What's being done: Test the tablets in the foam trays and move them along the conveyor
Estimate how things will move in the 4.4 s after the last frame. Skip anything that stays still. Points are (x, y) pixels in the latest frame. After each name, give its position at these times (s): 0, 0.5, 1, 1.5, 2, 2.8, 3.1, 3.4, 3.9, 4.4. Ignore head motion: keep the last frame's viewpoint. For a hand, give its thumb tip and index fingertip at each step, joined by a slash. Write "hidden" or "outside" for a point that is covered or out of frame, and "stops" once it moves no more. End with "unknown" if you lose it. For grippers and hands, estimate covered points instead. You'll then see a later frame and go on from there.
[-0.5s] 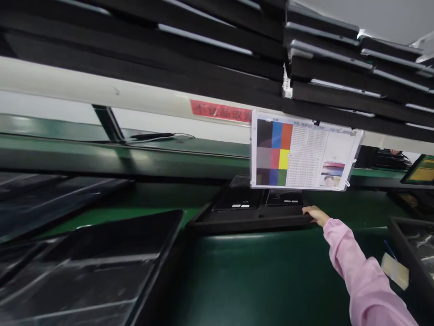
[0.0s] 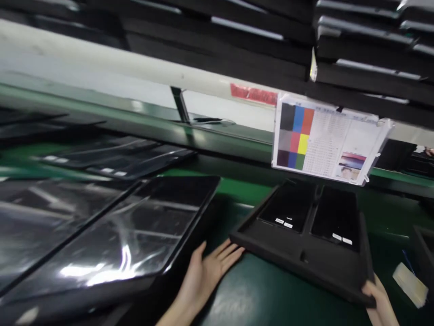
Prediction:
black foam tray with wide rim: (307, 241) (301, 305) (294, 298) stops
black tablet with white labels: (288, 206) (271, 250) (276, 226) (262, 250) (261, 272) stops
black tablet with white labels: (336, 216) (335, 256) (329, 233) (326, 253) (329, 255) stops
left hand: (215, 242)/(230, 239) (195, 310)/(190, 313) (299, 206)/(296, 204) (293, 222)/(291, 213) (252, 244)/(236, 224) (235, 265)/(222, 244) (244, 275)/(227, 243) (240, 293)/(226, 241) (249, 283)/(252, 235) outside
right hand: (359, 272)/(360, 277) (383, 279)/(380, 258) (348, 225)/(349, 220) (346, 229)/(344, 224) (341, 250)/(350, 222) (338, 242)/(343, 220) (333, 295)/(334, 242) (337, 303)/(339, 249) (355, 273)/(362, 235) (356, 299)/(364, 249)

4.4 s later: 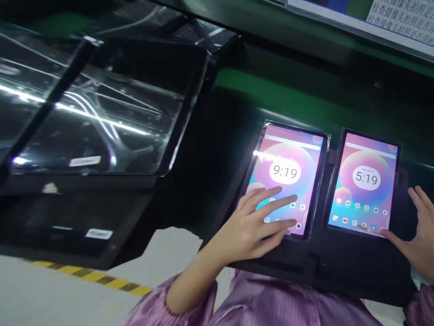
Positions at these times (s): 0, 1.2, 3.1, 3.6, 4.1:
left hand: (280, 223)/(293, 226) (286, 241)/(293, 232) (254, 223)/(268, 217) (255, 232)/(268, 232) (260, 234)/(270, 231)
right hand: (383, 227)/(411, 190) (391, 224)/(421, 193) unknown

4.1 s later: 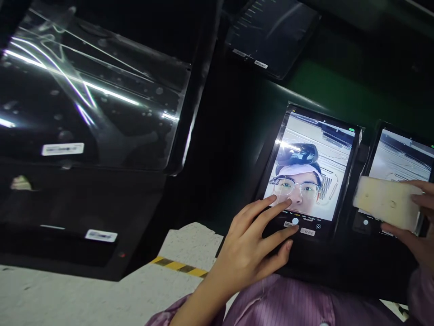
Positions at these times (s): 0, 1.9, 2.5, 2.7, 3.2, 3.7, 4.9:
black tablet with white labels: (309, 174) (305, 177) (302, 209) (311, 215) (315, 221) (315, 221) hidden
black tablet with white labels: (399, 177) (376, 183) (387, 193) (377, 204) (386, 217) (386, 217) hidden
left hand: (286, 233)/(296, 230) (303, 101)/(302, 116) (297, 113)/(296, 120) (294, 147)/(294, 130) (344, 138)/(339, 130) (345, 154)/(344, 143) unknown

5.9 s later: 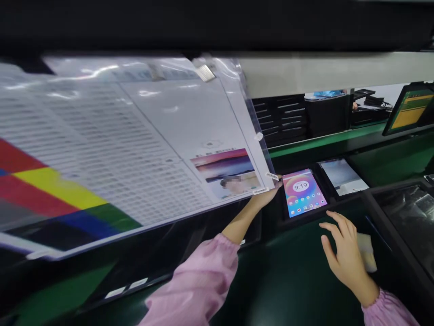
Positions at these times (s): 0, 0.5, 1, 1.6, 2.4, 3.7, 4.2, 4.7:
thin black foam tray: (176, 258) (176, 258) (176, 258) (176, 258) (176, 258) (246, 217) (230, 275) outside
black tablet in protective film: (142, 264) (142, 264) (142, 264) (142, 264) (142, 264) (220, 223) (192, 288) outside
black tablet in protective film: (250, 231) (250, 231) (250, 231) (250, 231) (250, 231) (255, 220) (246, 277) outside
left hand: (295, 179)/(295, 176) (339, 190)/(341, 188) (347, 200)/(349, 195) (337, 207)/(342, 201) (181, 278)/(169, 268) (186, 239)/(193, 237) outside outside
right hand: (326, 236)/(320, 226) (327, 240)/(319, 231) (326, 240)/(318, 232) (327, 242)/(319, 234) (313, 252)/(312, 240) (315, 211)/(313, 211) (331, 245)/(328, 229) unknown

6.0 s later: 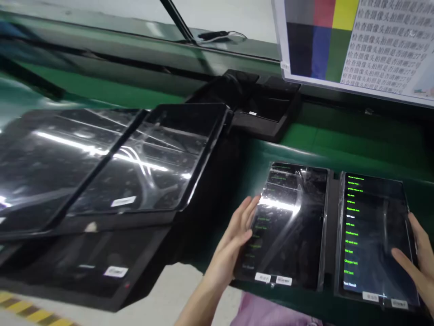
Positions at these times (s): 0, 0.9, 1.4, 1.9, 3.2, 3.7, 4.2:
left hand: (251, 226)/(250, 198) (270, 178)/(268, 164) (272, 173)/(268, 160) (263, 200)/(260, 179) (273, 287)/(253, 217) (246, 231)/(247, 210) (297, 305)/(312, 283)

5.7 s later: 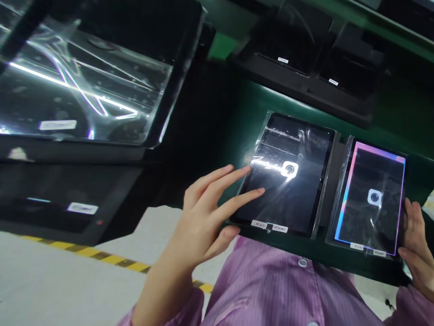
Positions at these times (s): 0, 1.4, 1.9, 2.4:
left hand: (235, 231)/(262, 194) (264, 214)/(277, 194) (267, 233)/(244, 170) (230, 180)/(214, 156)

